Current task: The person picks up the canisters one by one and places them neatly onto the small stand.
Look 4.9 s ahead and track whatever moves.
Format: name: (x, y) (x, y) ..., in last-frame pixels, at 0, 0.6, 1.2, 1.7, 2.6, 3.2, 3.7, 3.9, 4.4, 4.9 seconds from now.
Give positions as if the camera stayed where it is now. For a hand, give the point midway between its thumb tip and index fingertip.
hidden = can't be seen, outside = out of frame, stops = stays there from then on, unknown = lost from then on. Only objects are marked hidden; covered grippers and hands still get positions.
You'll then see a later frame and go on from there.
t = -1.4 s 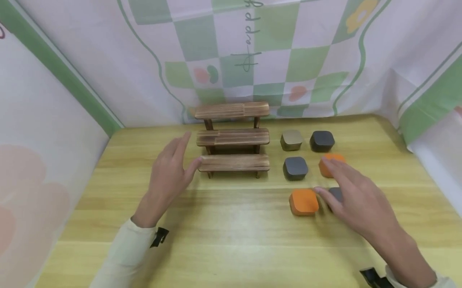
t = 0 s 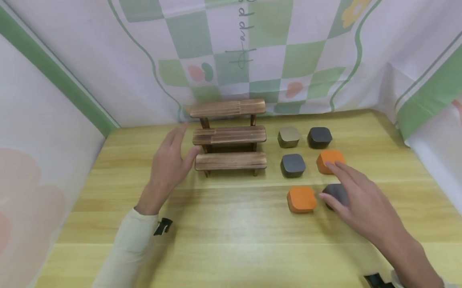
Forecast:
left hand: (203, 135) (204, 129) (204, 128) (198, 126) (204, 118) (204, 118) (203, 117) (204, 116) (204, 114) (201, 114)
right hand: (332, 181) (335, 185) (339, 187) (341, 189) (347, 193) (349, 195) (353, 197) (354, 198) (358, 199) (362, 201)

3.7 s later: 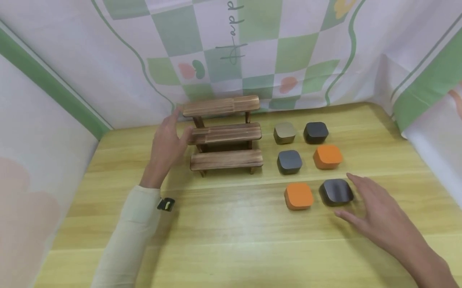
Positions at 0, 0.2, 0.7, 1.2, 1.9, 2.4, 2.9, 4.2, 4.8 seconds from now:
left hand: (196, 116) (197, 116) (197, 113) (194, 113) (195, 107) stops
right hand: (351, 193) (352, 193) (356, 194) (361, 196) (362, 196) (361, 198) (359, 196) (363, 190) (359, 190)

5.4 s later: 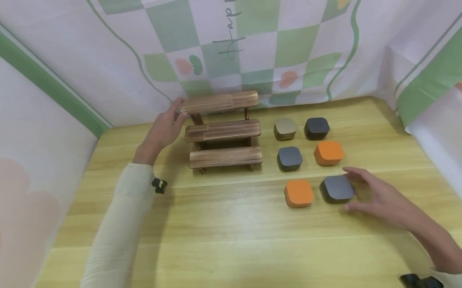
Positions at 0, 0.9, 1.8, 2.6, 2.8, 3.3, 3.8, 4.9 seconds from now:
dark gray square canister: (337, 189) (337, 190) (338, 192) (335, 188) (336, 187) (333, 182) (326, 175) (301, 161)
right hand: (352, 187) (345, 191) (344, 193) (343, 187) (344, 186) (342, 182) (334, 175) (310, 160)

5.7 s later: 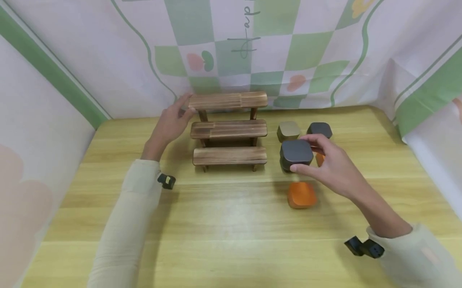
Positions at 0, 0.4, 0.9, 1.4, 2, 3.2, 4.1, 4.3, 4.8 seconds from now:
dark gray square canister: (296, 154) (293, 149) (284, 144) (275, 137) (267, 132) (248, 119) (237, 111) (236, 108) (229, 104)
right hand: (306, 153) (302, 148) (292, 143) (283, 136) (275, 131) (255, 119) (245, 110) (243, 108) (237, 102)

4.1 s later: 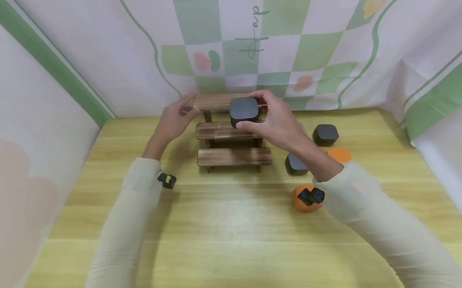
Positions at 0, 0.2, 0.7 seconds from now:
dark gray square canister: (244, 112) (243, 109) (236, 105)
right hand: (253, 111) (250, 109) (244, 103)

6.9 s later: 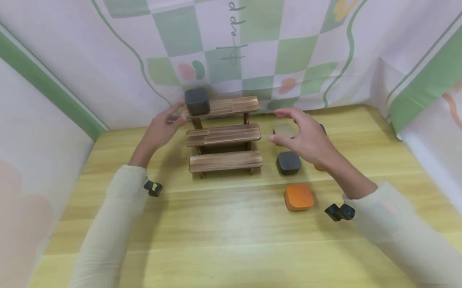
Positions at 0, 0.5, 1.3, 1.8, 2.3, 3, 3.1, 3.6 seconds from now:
right hand: (281, 124) (289, 134) (303, 147) (311, 160) (315, 173) (312, 188) (312, 189) (313, 193)

